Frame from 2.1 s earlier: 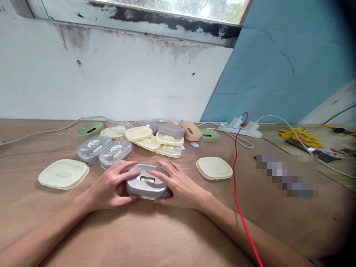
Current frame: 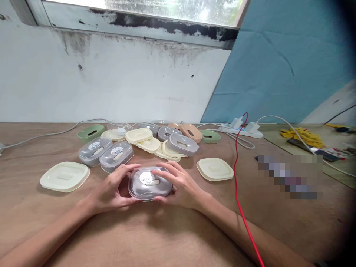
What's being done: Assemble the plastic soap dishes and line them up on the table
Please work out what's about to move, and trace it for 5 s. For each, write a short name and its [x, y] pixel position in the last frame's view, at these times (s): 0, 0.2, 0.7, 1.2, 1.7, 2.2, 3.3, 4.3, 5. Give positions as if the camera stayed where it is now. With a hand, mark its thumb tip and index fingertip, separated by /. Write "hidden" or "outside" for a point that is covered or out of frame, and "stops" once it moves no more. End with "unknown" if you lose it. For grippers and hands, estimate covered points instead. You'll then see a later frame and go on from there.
grey soap dish body: [151, 185] [153, 184] [152, 187] [152, 189] [151, 189] [150, 189] [133, 167] [129, 161] [130, 161]
clear lid with sticker: [150, 179] [153, 178] [152, 181] [152, 183] [151, 183] [150, 183] [133, 162] [129, 155] [130, 155]
left hand: [138, 198]/[140, 166] [138, 195]/[141, 166] [134, 195]/[145, 176] [137, 202]/[144, 173] [136, 197]/[142, 174] [139, 200]/[142, 174] [132, 174]/[126, 162] [126, 167]/[121, 153] [126, 167]/[121, 153]
right hand: [154, 201]/[151, 173] [158, 196]/[155, 169] [159, 205]/[152, 171] [160, 207]/[152, 173] [158, 207]/[150, 173] [157, 208]/[149, 172] [172, 165]/[171, 158] [170, 167]/[169, 155] [179, 156]/[173, 153]

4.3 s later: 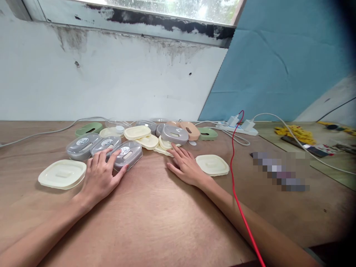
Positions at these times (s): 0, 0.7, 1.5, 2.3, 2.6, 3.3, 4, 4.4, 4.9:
cream soap dish base: [166, 144] [169, 148] [178, 145] [177, 149] [150, 170] [150, 181] [134, 193] hidden hidden
grey soap dish body: [175, 134] [175, 134] [175, 134] [175, 134] [175, 134] [186, 144] [154, 179] [149, 182] [152, 184]
left hand: [125, 164]/[119, 151] [125, 164]/[120, 150] [125, 164]/[120, 150] [125, 164]/[120, 150] [125, 165]/[120, 151] [142, 204]/[141, 199] [133, 201]/[142, 164] [139, 199]/[144, 166] [140, 204]/[148, 179]
right hand: [168, 163]/[167, 151] [177, 152]/[171, 150] [184, 144]/[182, 146] [178, 156]/[171, 150] [151, 195]/[140, 186] [185, 151]/[191, 135] [159, 198]/[156, 160] [147, 205]/[146, 166] [156, 207]/[145, 170]

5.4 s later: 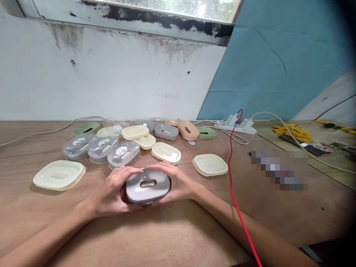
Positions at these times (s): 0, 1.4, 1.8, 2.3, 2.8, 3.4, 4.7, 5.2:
grey soap dish body: [148, 185] [149, 180] [146, 177] [147, 179] [148, 180] [148, 181] [130, 168] [130, 168]
clear lid with sticker: hidden [192, 144] [190, 138] [167, 152] [151, 171] [148, 175] [130, 162] [130, 162]
orange soap dish body: [189, 131] [189, 131] [192, 130] [200, 134] stops
cream soap dish base: [59, 174] [59, 174] [59, 174] [59, 174] [59, 174] [59, 174] hidden [144, 215]
left hand: [141, 205]/[144, 173] [136, 192]/[151, 182] [134, 189]/[148, 178] [137, 194]/[136, 160] [141, 193]/[139, 158] [138, 194]/[143, 167] unknown
right hand: [153, 209]/[145, 169] [188, 146]/[187, 150] [196, 142]/[192, 139] [183, 145]/[180, 141] [156, 185]/[157, 156] [154, 194]/[152, 160] [165, 166]/[163, 161] [164, 163]/[163, 164]

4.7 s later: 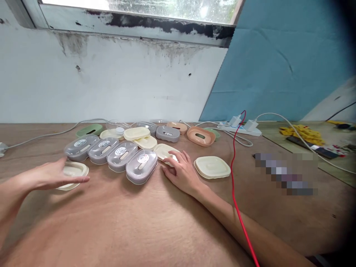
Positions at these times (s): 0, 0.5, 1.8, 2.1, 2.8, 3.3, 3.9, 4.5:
cream soap dish base: hidden [143, 216] [158, 178] [158, 177] [158, 178] [160, 178] [163, 177] [160, 190]
green soap dish body: [90, 131] [90, 131] [90, 131] [90, 131] [113, 129] hidden [184, 151] [170, 169]
grey soap dish with clear lid: [82, 148] [82, 148] [72, 145] stops
right hand: [165, 168]/[163, 162] [165, 164]/[163, 165] [156, 178]/[154, 170] [155, 178]/[154, 170] [157, 175]/[155, 170] [162, 169]/[158, 166] [177, 163]/[186, 141] [177, 170]/[171, 152]

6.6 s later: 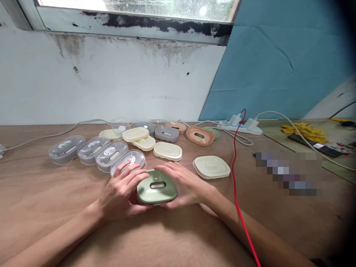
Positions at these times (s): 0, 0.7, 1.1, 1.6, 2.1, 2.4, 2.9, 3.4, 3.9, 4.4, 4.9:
green soap dish body: [157, 187] [156, 188] [156, 181] [158, 179] [158, 179] [159, 180] [159, 181] [159, 181] [159, 182] [158, 187] [159, 188]
clear lid with sticker: [121, 126] [121, 126] [121, 126] [117, 120] [129, 126] [131, 126] [172, 153] [159, 171] [159, 176] [158, 180] [159, 181]
left hand: [152, 201]/[151, 178] [152, 204]/[153, 178] [128, 139]/[130, 133] [119, 126]/[116, 124] [131, 132]/[127, 130] [137, 129]/[131, 125] [166, 157]/[154, 159] [152, 173]/[139, 173] [153, 202]/[157, 172] [146, 203]/[153, 173] [148, 205]/[154, 173]
right hand: [163, 208]/[152, 172] [159, 213]/[151, 172] [160, 198]/[152, 167] [160, 182]/[155, 166] [159, 182]/[155, 169] [160, 182]/[158, 164] [165, 168]/[182, 138] [163, 191]/[160, 156] [164, 198]/[157, 162] [164, 201]/[156, 165] [166, 204]/[157, 168]

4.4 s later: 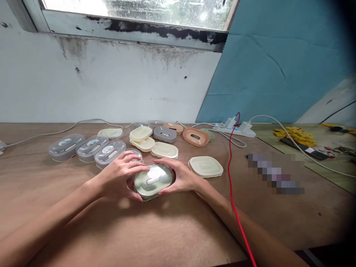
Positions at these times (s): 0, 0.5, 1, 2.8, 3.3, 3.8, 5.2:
green soap dish body: [154, 183] [154, 184] [156, 185] [143, 169] stops
clear lid with sticker: [154, 177] [154, 178] [156, 180] [142, 164] stops
cream soap dish base: [110, 133] [110, 133] [110, 133] [115, 131] [114, 121] [138, 133] [170, 170]
left hand: [142, 198]/[149, 170] [143, 200]/[150, 171] [149, 205]/[155, 174] [125, 134]/[122, 127] [120, 123]/[111, 118] [141, 138]/[135, 129] [148, 169]/[157, 155]
right hand: [159, 197]/[152, 163] [161, 200]/[153, 166] [165, 203]/[153, 167] [159, 173]/[155, 164] [158, 173]/[153, 160] [161, 164]/[159, 152] [166, 183]/[174, 186]

